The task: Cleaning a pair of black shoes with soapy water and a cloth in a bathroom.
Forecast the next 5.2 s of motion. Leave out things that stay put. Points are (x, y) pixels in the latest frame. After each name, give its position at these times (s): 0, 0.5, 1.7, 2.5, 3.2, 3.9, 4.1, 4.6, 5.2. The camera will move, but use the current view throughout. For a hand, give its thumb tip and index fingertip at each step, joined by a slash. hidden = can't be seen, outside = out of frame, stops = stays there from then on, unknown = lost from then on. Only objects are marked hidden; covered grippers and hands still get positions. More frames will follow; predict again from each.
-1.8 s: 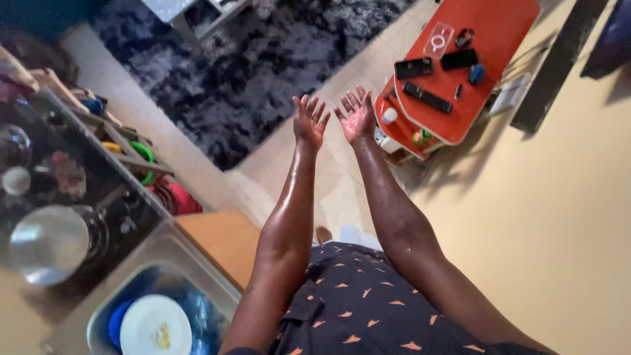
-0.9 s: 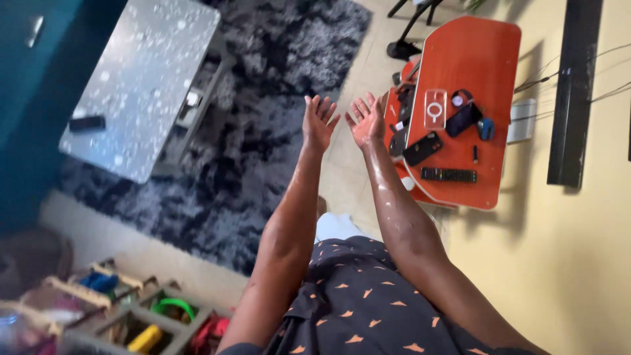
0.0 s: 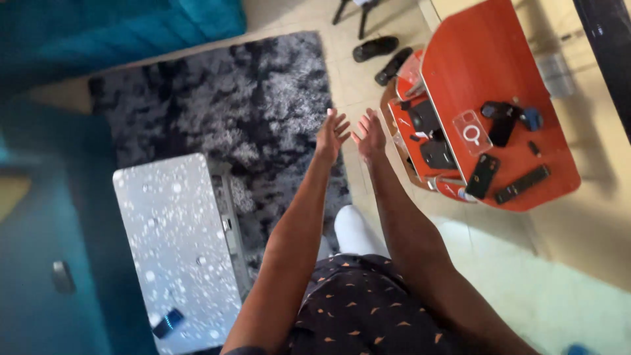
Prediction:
black lace-up shoe: (376, 48) (376, 48) (376, 48) (359, 65) (362, 97) (426, 280) (454, 304) (537, 345) outside
black lace-up shoe: (393, 66) (393, 66) (393, 66) (378, 75) (378, 112) (426, 309) (446, 338) outside outside
left hand: (328, 112)/(336, 109) (357, 84)/(352, 82) (351, 80)/(357, 61) (353, 65)/(354, 64) (354, 116)/(359, 111) (415, 282)/(425, 276) (435, 300)/(451, 298) (508, 338)/(523, 336) outside
right hand: (378, 114)/(369, 108) (367, 84)/(367, 83) (364, 84)/(382, 79) (374, 85)/(373, 86) (362, 115)/(377, 114) (414, 300)/(425, 305) (435, 330)/(444, 332) outside outside

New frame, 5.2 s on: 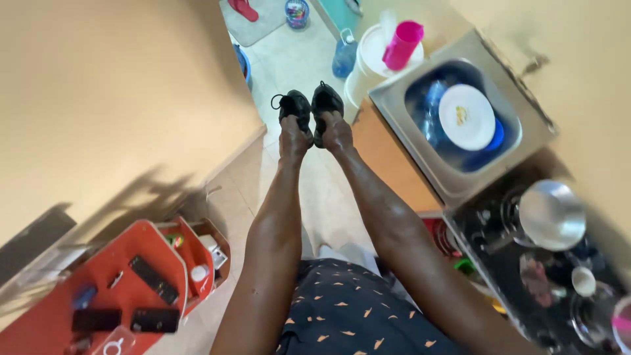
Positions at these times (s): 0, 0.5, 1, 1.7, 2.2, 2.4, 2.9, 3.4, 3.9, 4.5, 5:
black lace-up shoe: (295, 111) (280, 46) outside outside outside outside outside outside outside outside outside
black lace-up shoe: (326, 108) (310, 48) outside outside outside outside outside outside outside stops
left hand: (305, 128)/(298, 119) (290, 59)/(284, 47) outside outside outside outside outside outside outside outside outside
right hand: (323, 124)/(320, 114) (307, 50)/(305, 45) outside outside outside outside outside outside outside outside outside

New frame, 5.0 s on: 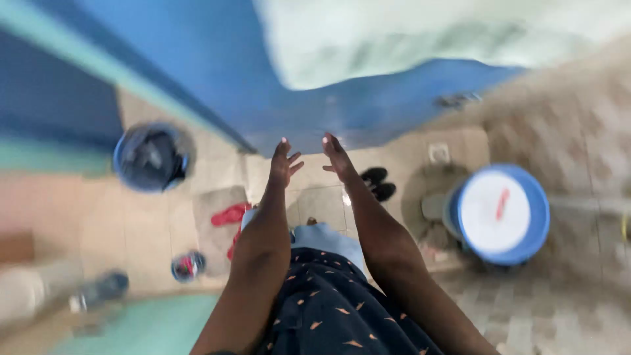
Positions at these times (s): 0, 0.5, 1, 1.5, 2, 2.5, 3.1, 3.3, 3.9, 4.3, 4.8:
pink glove-shaped washcloth: (257, 99) (257, 99) (257, 99) (257, 99) (257, 99) (257, 99) (257, 99) (257, 99) (263, 124) (247, 103) (221, 56)
left hand: (282, 139)/(282, 137) (172, 179)/(181, 178) (119, 149)/(133, 149) (114, 93)/(127, 97) (148, 57)/(158, 64) (197, 38)/(207, 47) (227, 64)/(230, 69) (235, 84)/(238, 90) (245, 98)/(249, 106) (242, 93)/(247, 101) (219, 55)/(224, 54)
right hand: (324, 136)/(326, 130) (187, 153)/(193, 147) (132, 123)/(144, 119) (129, 71)/(143, 69) (159, 50)/(177, 52) (203, 36)/(220, 41) (235, 72)/(246, 83) (240, 98)/(249, 108) (260, 127)/(267, 127) (249, 111)/(254, 113) (229, 49)/(224, 49)

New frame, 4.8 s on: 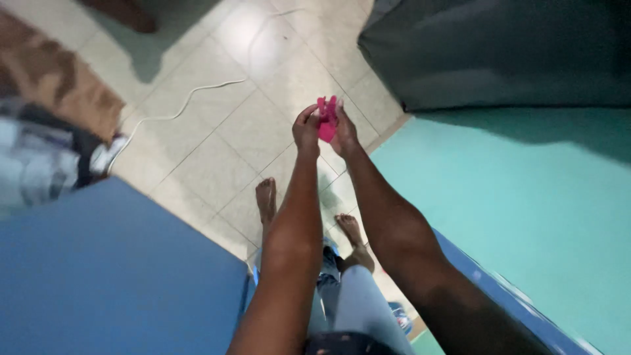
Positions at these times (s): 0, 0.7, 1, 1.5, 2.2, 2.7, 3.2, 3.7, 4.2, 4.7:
pink glove-shaped washcloth: (327, 119) (309, 243) (341, 276) (484, 346) outside outside outside outside outside outside
left hand: (315, 117)/(316, 107) (244, 248)/(268, 199) (271, 277)/(293, 227) (398, 312)/(425, 271) outside outside outside outside outside outside
right hand: (340, 103)/(323, 104) (329, 176)/(293, 196) (365, 217)/(319, 230) (530, 302)/(473, 301) outside outside outside outside outside outside

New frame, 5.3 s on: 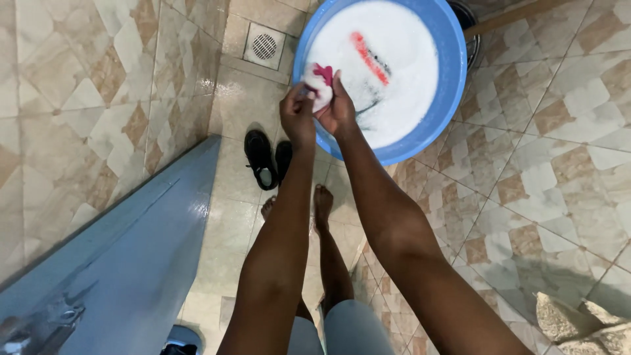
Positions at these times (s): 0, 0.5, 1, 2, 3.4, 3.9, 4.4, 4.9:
pink glove-shaped washcloth: (319, 84) (377, 86) (342, 87) (382, 167) (356, 155) (381, 170) (369, 182) (361, 173)
left hand: (307, 95)/(298, 82) (314, 96)/(313, 89) (307, 99)/(312, 94) (384, 164)/(389, 157) (355, 147)/(354, 146) (377, 176)/(379, 172) (371, 178)/(380, 166) (362, 166)/(365, 158)
right hand: (335, 73)/(315, 67) (345, 82)/(345, 75) (349, 76)/(343, 73) (394, 164)/(401, 153) (378, 163)/(374, 166) (379, 171)/(378, 171) (378, 174)/(377, 172) (386, 166)/(375, 161)

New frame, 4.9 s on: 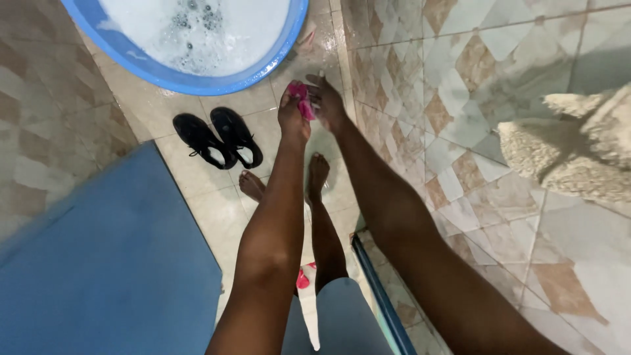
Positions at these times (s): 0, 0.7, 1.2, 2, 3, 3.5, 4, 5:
black lace-up shoe: (204, 141) (204, 141) (204, 141) (204, 141) (198, 131) (196, 125) (127, 128) outside
pink glove-shaped washcloth: (301, 101) (249, 40) (219, 46) (209, 18) hidden hidden (127, 187) outside
left hand: (296, 91)/(296, 80) (210, 109)/(227, 102) (193, 140)/(209, 128) (190, 142)/(210, 129) (205, 151)/(219, 142) (197, 158)/(221, 150) (118, 148)/(134, 138) outside
right hand: (320, 75)/(308, 76) (245, 43)/(241, 30) (210, 33)/(206, 23) outside (204, 130)/(209, 128) (202, 147)/(207, 141) (126, 194)/(132, 187) outside

